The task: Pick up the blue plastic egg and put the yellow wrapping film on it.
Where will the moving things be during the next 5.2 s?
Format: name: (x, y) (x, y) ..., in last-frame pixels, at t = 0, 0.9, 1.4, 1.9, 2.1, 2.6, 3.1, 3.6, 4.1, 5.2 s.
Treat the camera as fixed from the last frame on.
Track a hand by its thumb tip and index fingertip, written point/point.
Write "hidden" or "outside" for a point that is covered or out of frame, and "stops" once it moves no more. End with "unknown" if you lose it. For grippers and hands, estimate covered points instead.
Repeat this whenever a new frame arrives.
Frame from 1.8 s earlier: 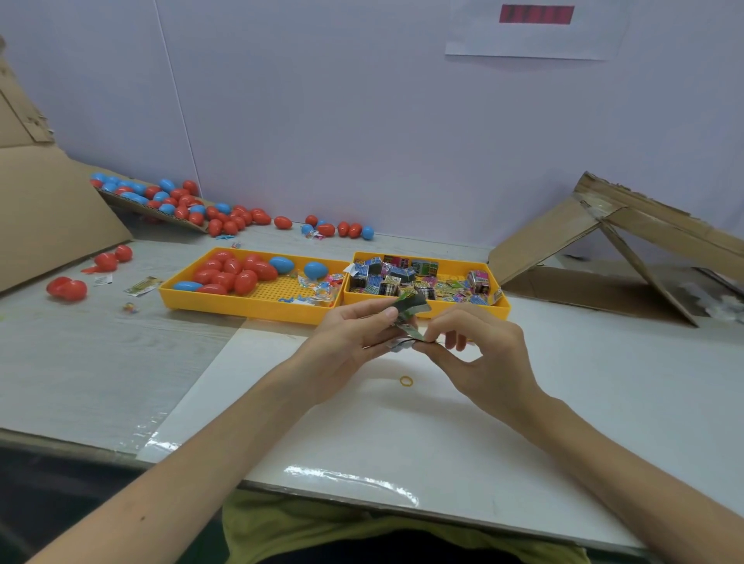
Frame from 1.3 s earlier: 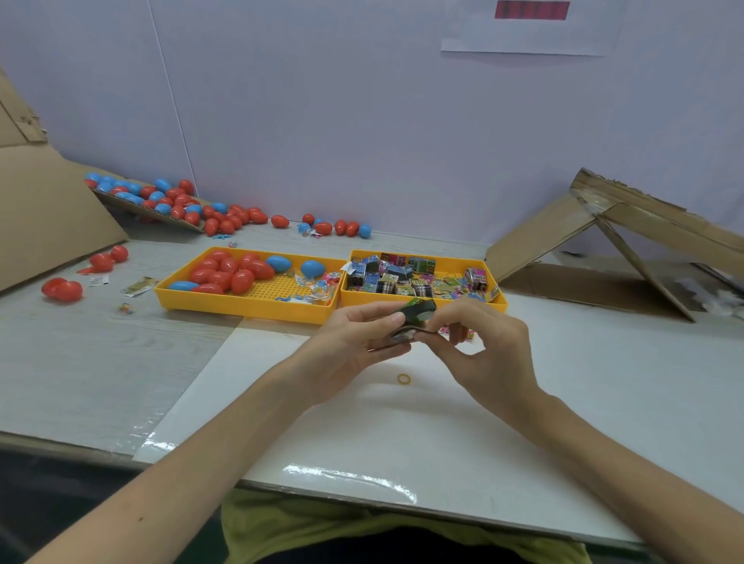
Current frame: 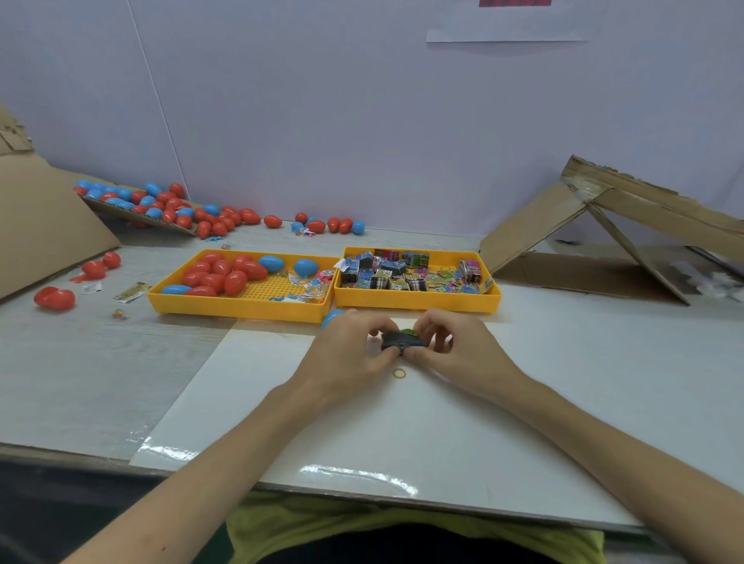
right hand: (403, 351)/(414, 341) (414, 343)/(413, 340) (413, 348)/(412, 343) (413, 349)/(406, 333) (413, 348)/(409, 336) (412, 353)/(408, 336) (414, 349)/(413, 337) (410, 355)/(411, 330) (443, 332)/(422, 323) (446, 335)/(417, 325)

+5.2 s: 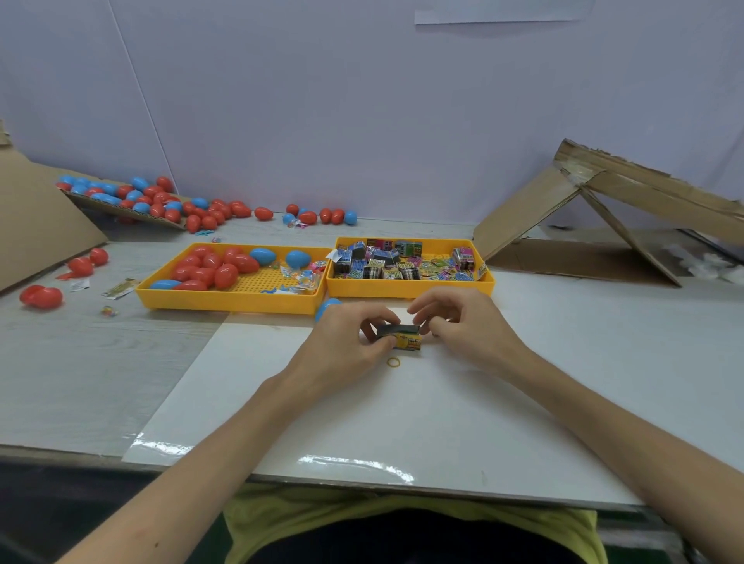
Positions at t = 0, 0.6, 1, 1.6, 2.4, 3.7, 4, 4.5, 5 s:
stack of printed wrapping films: (400, 336) (399, 335) (397, 337) (400, 324) (417, 290) (424, 287) (412, 293) stops
left hand: (392, 335)/(397, 319) (391, 336)/(398, 325) (393, 337)/(399, 330) (410, 342)/(411, 307) (395, 315)/(401, 299) (418, 330)/(427, 285) (416, 327)/(404, 281) (403, 315)/(402, 294) (398, 305)/(377, 262)
right hand: (440, 323)/(410, 314) (403, 343)/(400, 321) (409, 339)/(404, 335) (417, 325)/(408, 315) (432, 291)/(435, 278) (426, 291)/(427, 279) (418, 304)/(420, 286) (422, 302)/(420, 286) (415, 305)/(417, 290)

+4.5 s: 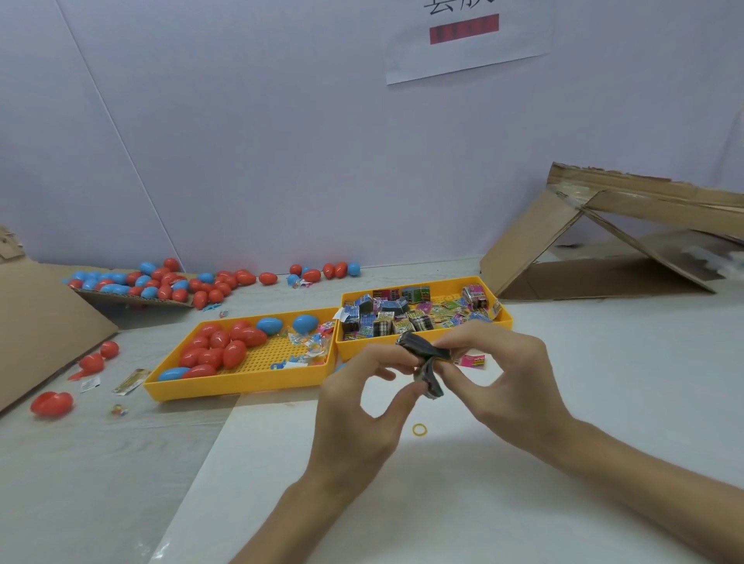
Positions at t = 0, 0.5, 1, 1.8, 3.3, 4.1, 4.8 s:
stack of printed wrapping films: (425, 359) (421, 354) (415, 383) (380, 353) (388, 353) (410, 381) (402, 370)
yellow rubber band: (420, 429) (420, 429) (420, 429) (415, 431) (419, 369) (421, 364) (424, 359)
left hand: (421, 380)/(415, 359) (413, 373)/(384, 329) (416, 395)/(413, 367) (385, 357)/(379, 338) (395, 360)/(385, 336) (412, 381)/(417, 354) (408, 369)/(410, 346)
right hand: (438, 361)/(434, 344) (432, 365)/(431, 349) (427, 386)/(419, 370) (417, 431)/(420, 429) (421, 362)/(423, 373) (424, 358)/(425, 367) (438, 354)/(441, 367)

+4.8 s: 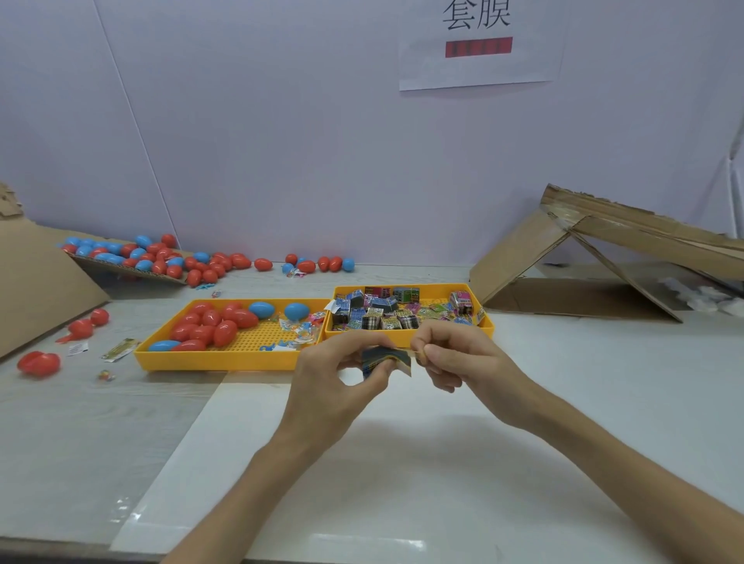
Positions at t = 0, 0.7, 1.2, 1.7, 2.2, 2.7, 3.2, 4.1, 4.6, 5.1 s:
stack of printed wrapping films: (386, 361) (366, 348) (360, 339) (363, 338) (385, 359) (389, 360) (388, 360) (384, 371) (383, 388) (389, 376)
yellow rubber band: (408, 352) (382, 352) (371, 341) (370, 339) (393, 357) (398, 359) (396, 359) (392, 361) (389, 378) (396, 371)
left hand: (392, 361)/(396, 339) (373, 346)/(375, 327) (360, 335)/(361, 324) (362, 334)/(370, 320) (390, 358)/(389, 345) (398, 363)/(395, 344) (401, 367)/(395, 350) (405, 366)/(404, 343) (398, 382)/(380, 375) (410, 380)/(382, 376)
right hand: (421, 349)/(422, 362) (413, 374)/(392, 373) (408, 373)/(372, 343) (415, 369)/(379, 355) (399, 368)/(404, 352) (410, 350)/(398, 340) (403, 361)/(400, 352) (397, 367)/(398, 361) (395, 380)/(401, 376) (399, 377)/(408, 372)

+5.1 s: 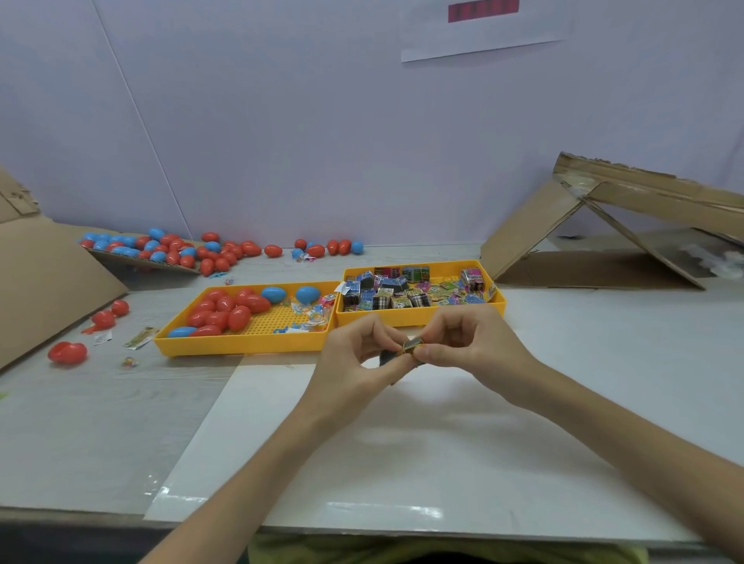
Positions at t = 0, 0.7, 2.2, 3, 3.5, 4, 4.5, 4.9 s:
stack of printed wrapping films: (400, 352) (399, 356) (402, 337) (405, 337) (394, 357) (398, 356) (405, 339) (399, 351)
yellow wrapping film: hidden hidden hidden hidden hidden (407, 344) (426, 325) (482, 288)
left hand: (421, 355)/(393, 352) (423, 353)/(418, 338) (403, 350)/(408, 325) (403, 349)/(410, 316) (416, 354)/(413, 341) (421, 358)/(410, 340) (410, 343)/(415, 312) (398, 355)/(399, 321)
right hand: (410, 352)/(419, 347) (413, 357)/(420, 350) (420, 344)/(410, 319) (420, 342)/(419, 326) (417, 343)/(418, 341) (424, 334)/(424, 331) (443, 307)/(446, 309) (494, 278)/(491, 271)

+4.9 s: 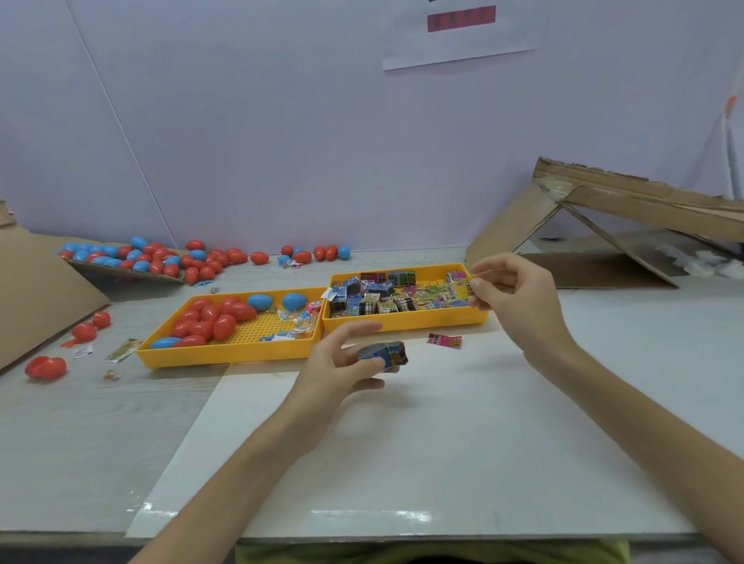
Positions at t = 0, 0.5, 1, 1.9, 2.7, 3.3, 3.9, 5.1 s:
stack of printed wrapping films: (384, 356) (445, 326) (441, 348) stops
yellow rubber band: (389, 356) (450, 325) (448, 348) stops
blue plastic egg: hidden (328, 353) (348, 334) (392, 293) (404, 293) (400, 300) (410, 319) (402, 319)
yellow wrapping film: (465, 292) (455, 294) (441, 301) (423, 296) (435, 291) (430, 287) (424, 302) (425, 300)
left hand: (383, 360)/(384, 326) (443, 326)/(439, 314) (343, 332)/(358, 319) (392, 296)/(416, 270) (423, 299)/(420, 276) (412, 292)/(419, 289) (418, 310)/(424, 315) (418, 302)/(422, 309)
right hand: (476, 281)/(473, 274) (484, 291)/(469, 281) (451, 302)/(461, 298) (434, 285)/(431, 286) (442, 290)/(444, 286) (430, 299)/(432, 297) stops

